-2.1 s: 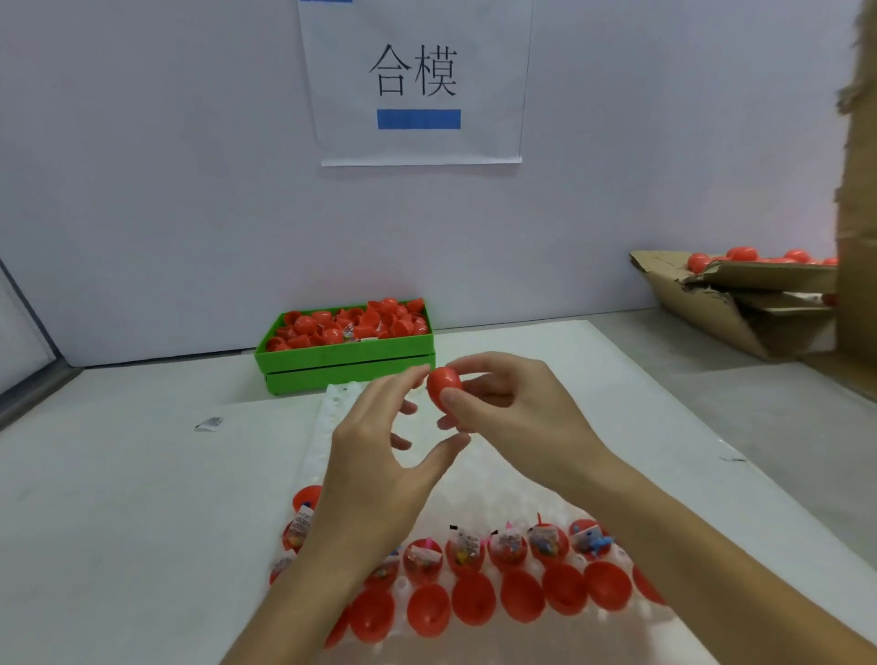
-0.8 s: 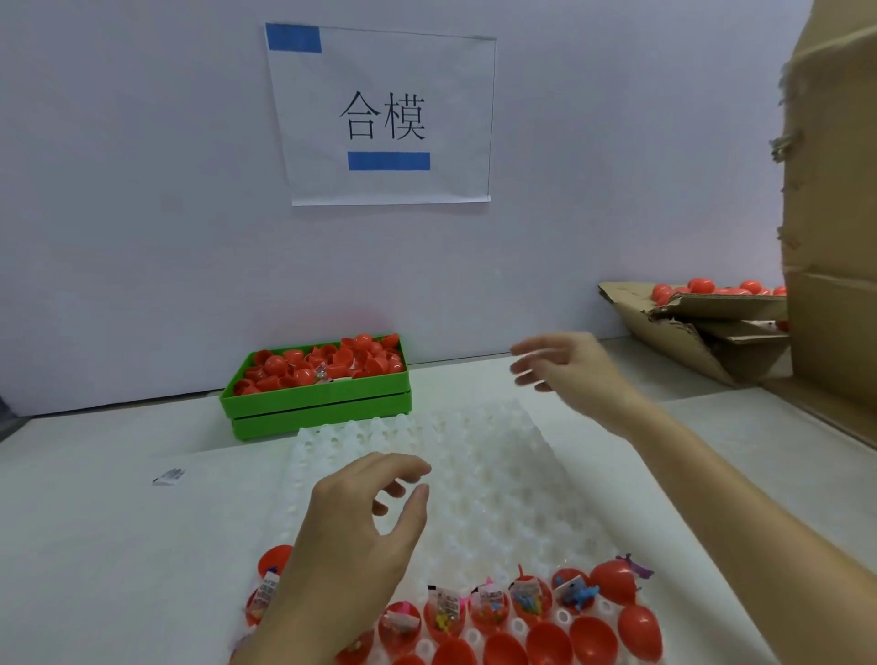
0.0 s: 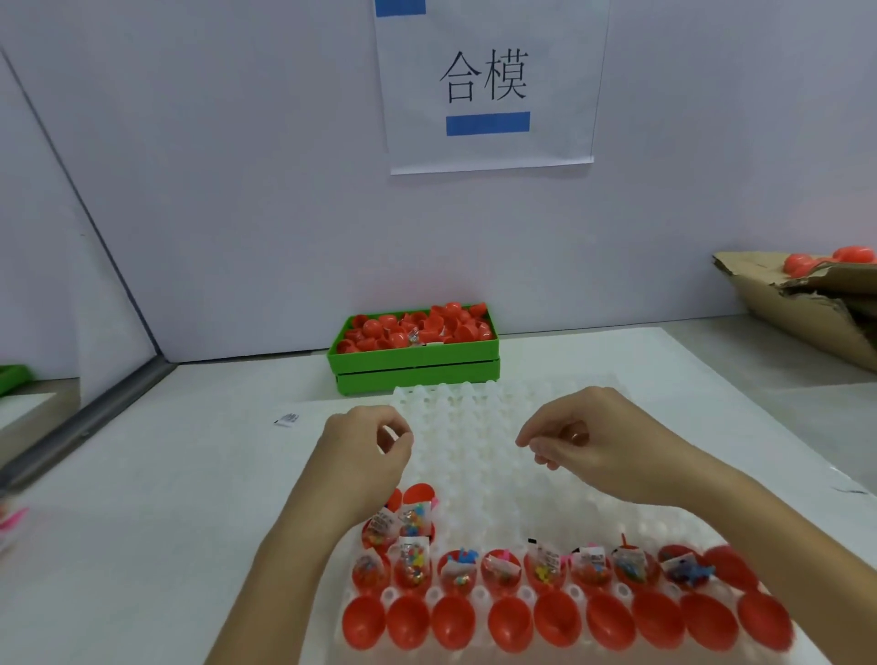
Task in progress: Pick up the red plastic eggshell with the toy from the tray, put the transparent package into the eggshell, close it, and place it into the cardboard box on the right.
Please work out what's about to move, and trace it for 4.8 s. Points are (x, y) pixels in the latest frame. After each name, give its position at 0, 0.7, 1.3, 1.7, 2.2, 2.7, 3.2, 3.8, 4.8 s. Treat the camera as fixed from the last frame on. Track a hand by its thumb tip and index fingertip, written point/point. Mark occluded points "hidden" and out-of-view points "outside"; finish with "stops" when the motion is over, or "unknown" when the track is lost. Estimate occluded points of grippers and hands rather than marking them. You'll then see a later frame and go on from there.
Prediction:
red plastic eggshell: (418, 505) (418, 505) (491, 450) (518, 443) (509, 446) (512, 451) (520, 436) stops
transparent toy package: (415, 518) (415, 518) (490, 448) (515, 436) (502, 435) (509, 447) (502, 426) (504, 431) (506, 420)
left hand: (406, 427)/(414, 437) (400, 420)/(410, 429) (481, 414)/(473, 414) (524, 462)/(512, 431) (509, 458)/(508, 432) (518, 464)/(514, 420) (511, 450)/(503, 430) (514, 449)/(502, 423) (506, 423)/(498, 424)
right hand: (536, 437)/(518, 450) (411, 474)/(418, 478) (499, 420)/(512, 435) (533, 419)/(545, 442) (508, 430)/(499, 416) (509, 429)/(514, 439) (542, 401)/(514, 410) (527, 419)/(510, 424) (512, 430)/(496, 414)

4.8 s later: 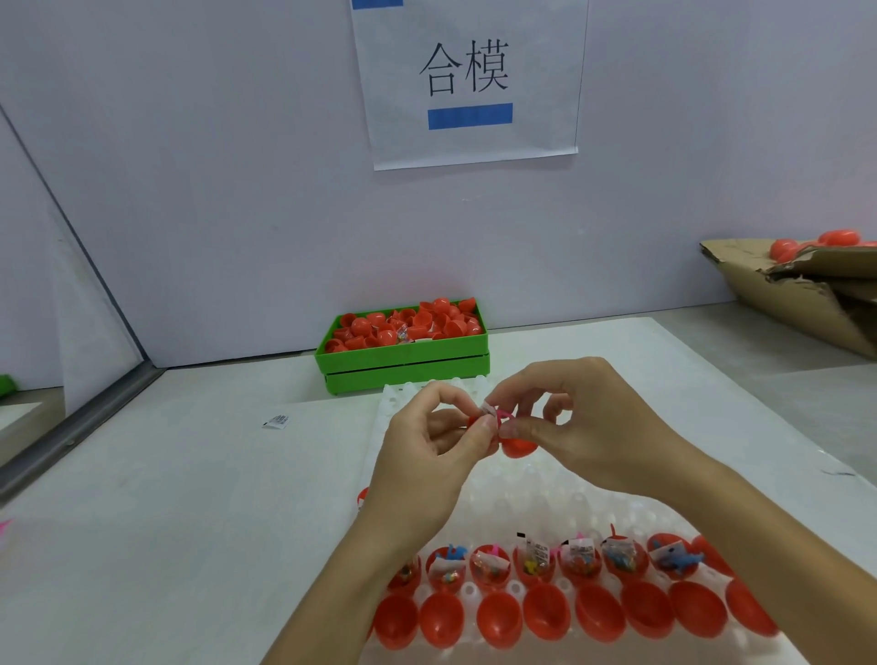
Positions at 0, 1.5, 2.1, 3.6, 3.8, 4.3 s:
red plastic eggshell: (507, 436) (497, 408) (504, 409) (491, 405) stops
transparent toy package: (491, 414) (481, 409) (481, 416) (477, 413) (482, 411) (470, 404)
left hand: (492, 417)/(484, 418) (499, 418)/(492, 390) (500, 421)/(501, 407) (501, 431)/(501, 386) (481, 408)/(501, 382) (476, 406)/(476, 399)
right hand: (498, 424)/(482, 408) (512, 422)/(490, 399) (527, 416)/(484, 389) (497, 408)/(467, 366) (498, 406)/(473, 370) (491, 412)/(471, 378)

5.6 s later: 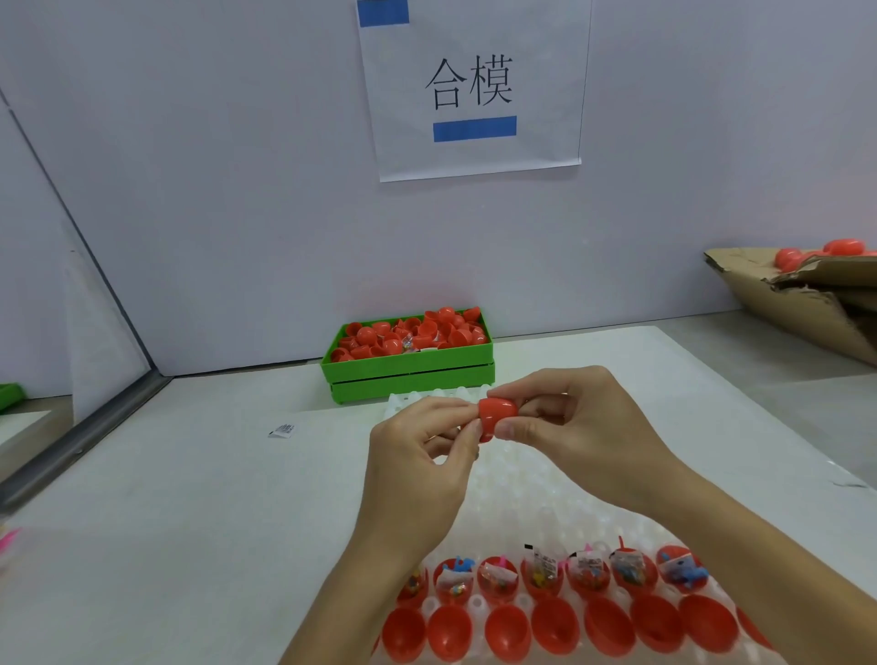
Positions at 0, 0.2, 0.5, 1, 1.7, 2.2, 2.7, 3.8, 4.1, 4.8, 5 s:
red plastic eggshell: (493, 415) (488, 416) (493, 409) (493, 412) (490, 421) (490, 417) (493, 412) (497, 412) (495, 414) (490, 406) (497, 397)
left hand: (480, 421)/(497, 403) (483, 418)/(483, 381) (496, 427)/(485, 381) (492, 429)/(494, 386) (499, 440)/(491, 410) (494, 434)/(498, 401) (495, 433)/(486, 386) (495, 429)/(489, 379) (496, 431)/(501, 404) (489, 416)/(481, 388) (494, 415)/(484, 373)
right hand: (491, 427)/(484, 396) (492, 430)/(485, 400) (496, 419)/(491, 390) (502, 420)/(488, 390) (499, 424)/(483, 396) (497, 419)/(483, 390) (501, 423)/(484, 389) (507, 415)/(495, 394) (507, 403)/(488, 394) (503, 404)/(485, 388) (507, 397)/(491, 378)

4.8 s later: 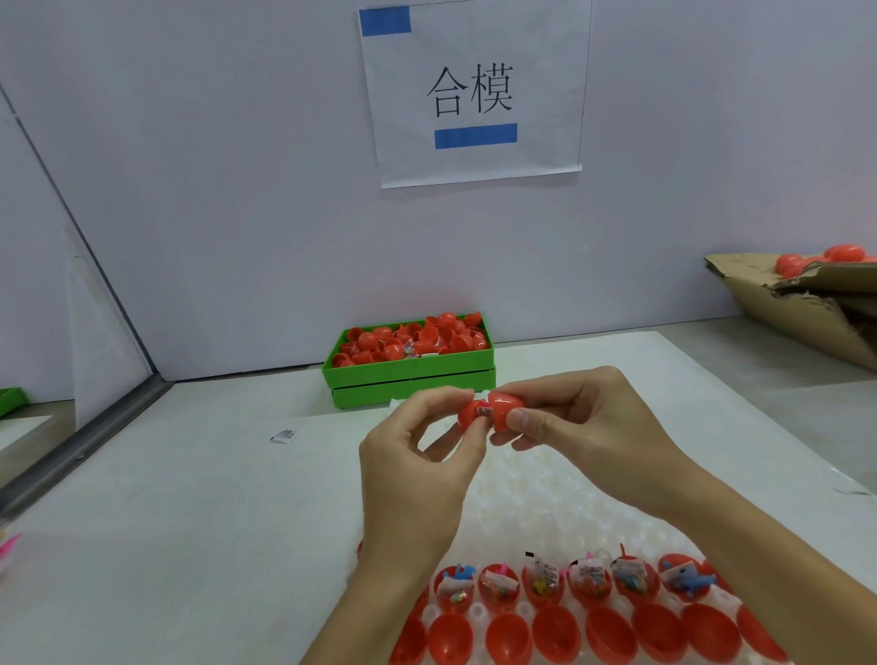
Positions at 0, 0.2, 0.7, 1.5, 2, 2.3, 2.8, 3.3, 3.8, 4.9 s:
transparent toy package: (484, 410) (492, 405) (488, 429) (490, 410) (504, 426) (497, 415) (480, 401) (492, 430) (494, 416) (501, 416)
left hand: (490, 422)/(482, 395) (495, 421)/(484, 379) (495, 443)/(502, 427) (496, 429)/(465, 398) (515, 435)/(492, 409) (507, 425)/(498, 400) (488, 408)/(481, 403) (502, 436)/(502, 439) (506, 434)/(495, 399) (500, 429)/(490, 389)
right hand: (504, 411)/(486, 394) (508, 403)/(492, 385) (506, 411)/(487, 394) (521, 387)/(496, 383) (504, 413)/(499, 415) (502, 404)/(493, 407) (514, 401)/(498, 355) (506, 445)/(490, 394) (503, 435)/(505, 398) (510, 421)/(510, 402)

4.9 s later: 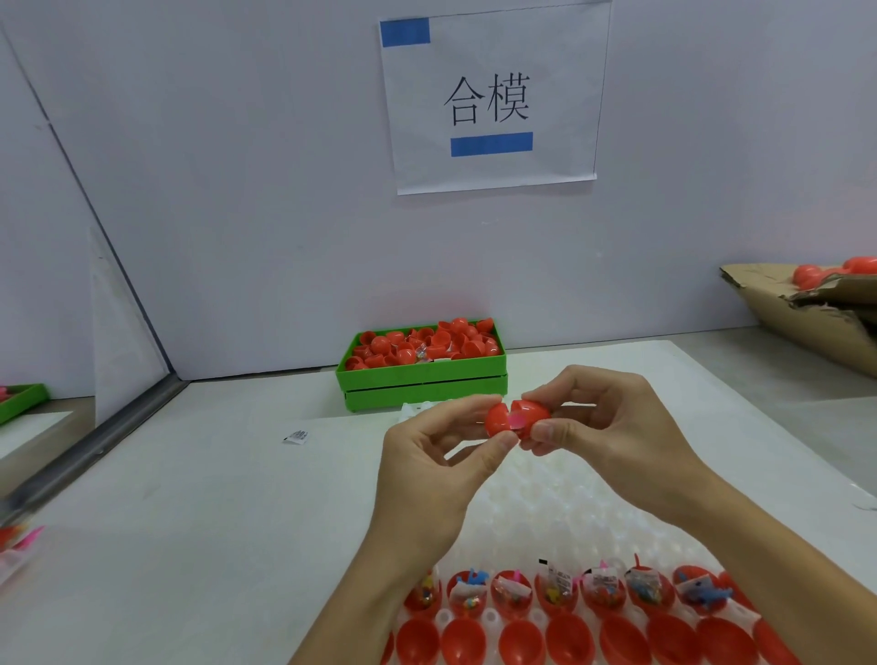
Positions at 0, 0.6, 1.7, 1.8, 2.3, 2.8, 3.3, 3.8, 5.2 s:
red plastic eggshell: (517, 420) (514, 428) (508, 417) (509, 418) (509, 435) (512, 429) (506, 438) (493, 430) (508, 419)
left hand: (516, 436)/(506, 396) (518, 448)/(510, 406) (512, 438)/(500, 390) (513, 441)/(500, 391) (509, 455)/(507, 400) (514, 448)/(513, 398) (506, 452)/(514, 421) (510, 437)/(500, 379) (510, 437)/(504, 387)
right hand: (525, 428)/(525, 408) (528, 440)/(521, 428) (525, 422)/(508, 398) (524, 420)/(510, 396) (523, 444)/(498, 413) (521, 441)/(501, 403) (525, 448)/(499, 419) (485, 438)/(469, 412) (518, 427)/(506, 393)

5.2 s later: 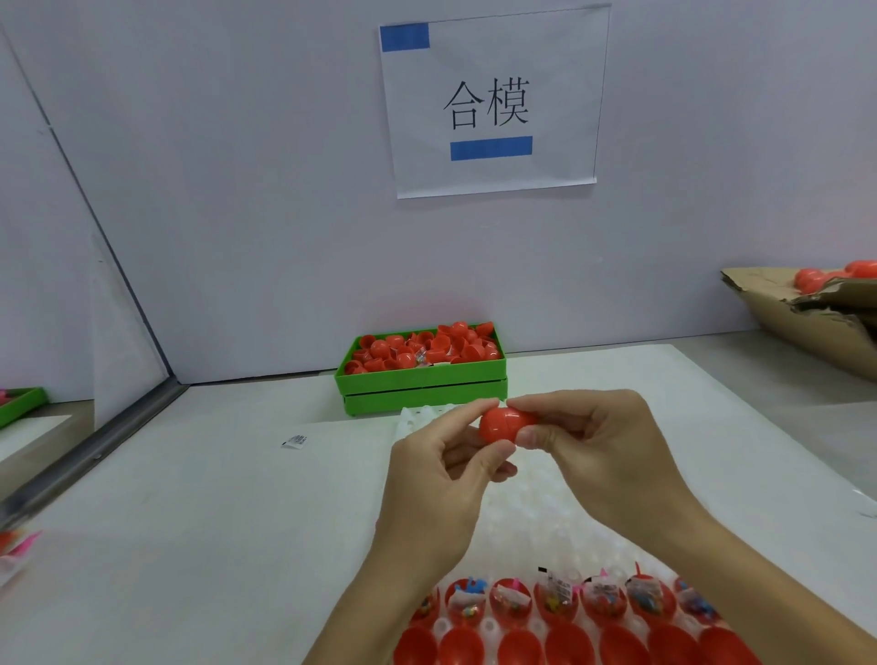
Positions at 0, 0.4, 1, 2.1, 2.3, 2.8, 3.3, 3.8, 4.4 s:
red plastic eggshell: (507, 425) (502, 428) (507, 440) (505, 443) (507, 444) (516, 424) (471, 421) (467, 417) (488, 424)
left hand: (509, 443)/(503, 392) (509, 445)/(505, 394) (505, 449)/(504, 421) (508, 434)/(524, 414) (506, 433)/(522, 413) (506, 423)/(512, 415) (459, 411)/(502, 418) (456, 410)/(500, 413) (510, 437)/(487, 409)
right hand: (517, 433)/(505, 398) (513, 427)/(503, 401) (519, 436)/(496, 422) (502, 448)/(473, 424) (502, 451)/(472, 424) (497, 457)/(490, 383) (516, 414)/(519, 339) (526, 403)/(514, 378) (504, 418)/(497, 401)

